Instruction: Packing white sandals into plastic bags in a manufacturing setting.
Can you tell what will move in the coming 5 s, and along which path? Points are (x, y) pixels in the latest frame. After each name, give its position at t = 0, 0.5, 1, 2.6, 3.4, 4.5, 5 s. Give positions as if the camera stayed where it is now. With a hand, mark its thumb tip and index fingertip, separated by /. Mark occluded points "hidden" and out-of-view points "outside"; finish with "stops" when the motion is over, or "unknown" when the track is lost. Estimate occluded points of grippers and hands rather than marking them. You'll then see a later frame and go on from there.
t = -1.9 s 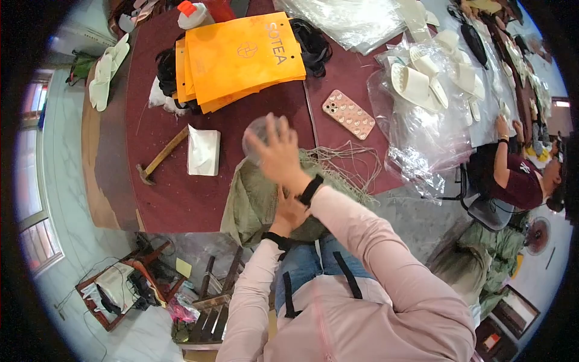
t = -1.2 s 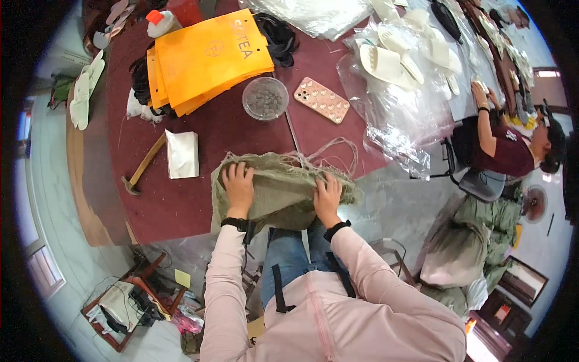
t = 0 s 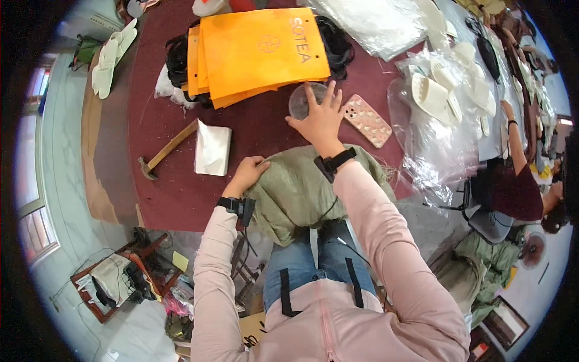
green woven sack: (299, 190) (319, 182) (328, 188) (303, 195) (298, 223) (301, 209) (289, 213)
round clear plastic container: (309, 102) (263, 162) (271, 180) stops
left hand: (269, 164)/(266, 165) (262, 167)/(265, 164) (231, 186)/(228, 174) (287, 256)/(287, 249) (271, 296)/(272, 287) (276, 293)/(280, 285) (260, 275)/(257, 270)
right hand: (296, 118)/(310, 85) (259, 185)/(254, 145) (264, 187)/(272, 149) (334, 241)/(327, 233) (353, 247)/(355, 244) (359, 212)/(356, 206) (364, 234)/(364, 232)

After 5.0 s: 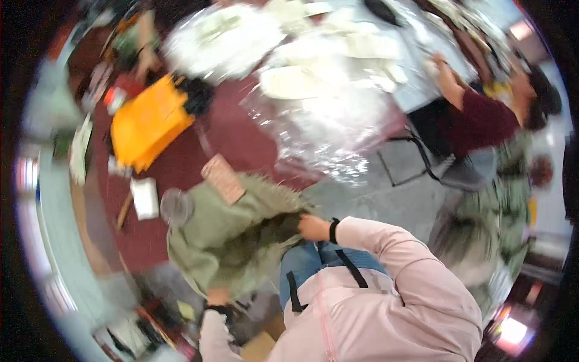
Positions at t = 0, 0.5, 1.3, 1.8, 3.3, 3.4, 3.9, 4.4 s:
green woven sack: (233, 233) (259, 210) (225, 226) stops
left hand: (227, 293)/(226, 290) (264, 212)/(270, 202) (354, 238)/(361, 224) (311, 169)/(317, 149) (317, 215)/(318, 194) (323, 198)/(324, 177) (337, 156)/(331, 139) (339, 142)/(338, 130)
right hand: (307, 235)/(307, 233) (317, 199)/(318, 201) (380, 259)/(379, 259) (369, 240)/(371, 235) (358, 189)/(354, 180) (359, 180)/(354, 172) (356, 143)/(345, 127) (310, 100)/(302, 93)

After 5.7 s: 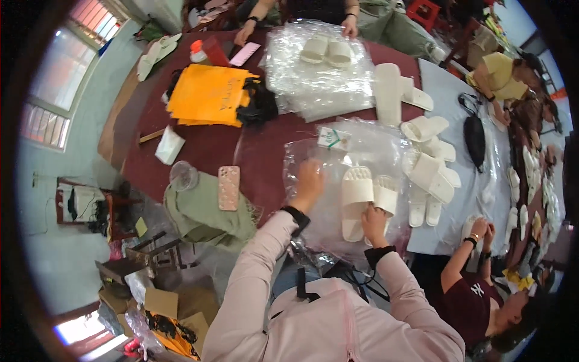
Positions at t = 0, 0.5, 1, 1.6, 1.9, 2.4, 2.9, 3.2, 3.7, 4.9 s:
pair of white sandals: (368, 201) (369, 201) (368, 200) (368, 200) (365, 201) (367, 200) (369, 200) (372, 197) (390, 227) (398, 272)
small white and green box: (333, 138) (341, 140) (269, 160) (227, 180) (227, 179) (247, 169) (320, 140) (322, 142) (317, 144) (317, 144)
clear plastic bag: hidden hidden hidden hidden hidden hidden hidden hidden (346, 180) (359, 188)
left hand: (323, 172)/(322, 164) (333, 147)/(337, 130) (276, 173)/(259, 154) (234, 189)/(216, 178) (233, 190)/(217, 179) (251, 179)/(239, 164) (318, 153)/(312, 132) (318, 154)/(314, 133) (332, 244)/(345, 230) (353, 235)/(366, 224)
right hand: (363, 215)/(370, 203) (362, 219)/(370, 204) (363, 217)/(371, 200) (363, 215)/(371, 199) (360, 214)/(368, 199) (359, 208)/(368, 196) (365, 208)/(369, 201) (363, 206)/(367, 198) (383, 242)/(386, 234) (388, 276)/(386, 266)

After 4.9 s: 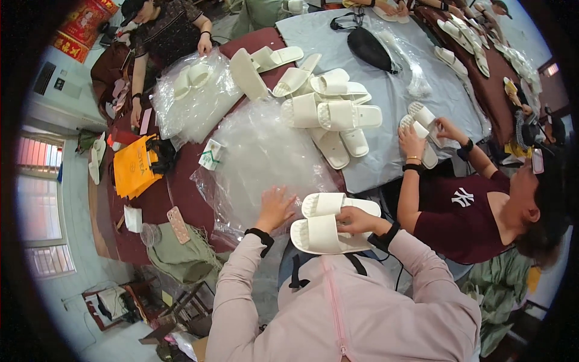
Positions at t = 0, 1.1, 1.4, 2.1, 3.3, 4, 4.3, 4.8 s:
green woven sack: (183, 255) (183, 255) (183, 255) (183, 255) (183, 255) (196, 250) (198, 245) (186, 253)
pair of white sandals: (333, 224) (322, 199) (311, 198) (303, 183) (219, 323) (189, 284) (187, 280) hidden
clear plastic bag: (267, 167) (255, 161) (256, 161) (265, 171) (220, 318) (185, 290) (184, 287) hidden
left hand: (290, 210)/(295, 194) (272, 188)/(278, 176) (270, 179)/(269, 171) (306, 210)/(314, 202) (231, 308)/(233, 300) (240, 276)/(230, 268) (254, 260)/(247, 250) (253, 276)/(252, 266)
right hand: (337, 231)/(331, 222) (315, 212)/(319, 203) (308, 216)/(310, 207) (302, 210)/(300, 197) (260, 305)/(223, 283) (208, 288)/(198, 276) (202, 281)/(196, 274) (186, 234)/(190, 216)

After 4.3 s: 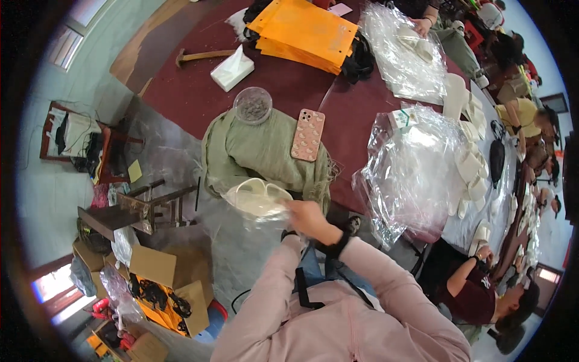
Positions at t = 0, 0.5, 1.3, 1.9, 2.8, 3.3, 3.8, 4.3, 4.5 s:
green woven sack: (262, 158) (268, 161) (267, 162) (278, 161) (300, 166) (305, 166) (305, 166) (292, 170) (290, 177)
round clear plastic container: (252, 106) (252, 106) (254, 108) (268, 107) (302, 111) (310, 110) stops
phone in pink patterned case: (308, 135) (308, 135) (309, 136) (320, 138) (352, 146) stops
left hand: (319, 222)/(317, 207) (327, 242)/(327, 230) (252, 133)/(233, 110) (257, 110)/(253, 107) (288, 108)/(287, 104) (293, 124)/(279, 106) (283, 169)/(278, 157) (307, 230)/(309, 221) (310, 236)/(309, 228)
right hand: (288, 216)/(281, 201) (303, 148)/(335, 139) (299, 152)/(318, 148) (318, 153)/(324, 153) (346, 158)/(352, 155) (331, 179)/(347, 161) (309, 216)/(304, 202) (317, 236)/(317, 236) (340, 245)/(341, 242)

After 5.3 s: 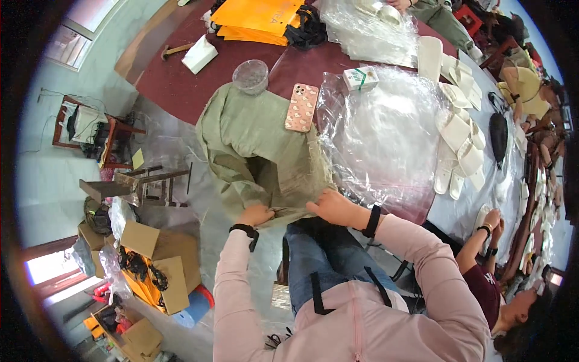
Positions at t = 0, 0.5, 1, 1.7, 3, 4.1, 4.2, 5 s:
green woven sack: (262, 158) (267, 166) (248, 170) (245, 126) stops
small white and green box: (360, 79) (360, 79) (360, 79) (360, 79) (360, 79) (339, 70) (337, 70) (379, 74)
left hand: (272, 213)/(265, 213) (253, 239)/(247, 231) (193, 232)/(184, 233) (280, 171)/(284, 155) (367, 128)/(359, 106) (338, 81)/(328, 64) (336, 80)/(326, 64) (371, 83)/(369, 64)
right hand: (319, 211)/(316, 208) (347, 188)/(336, 185) (312, 223)/(308, 214) (301, 196)/(295, 185) (391, 180)/(396, 160) (385, 166)/(401, 154) (385, 166)/(401, 154) (378, 163)/(394, 151)

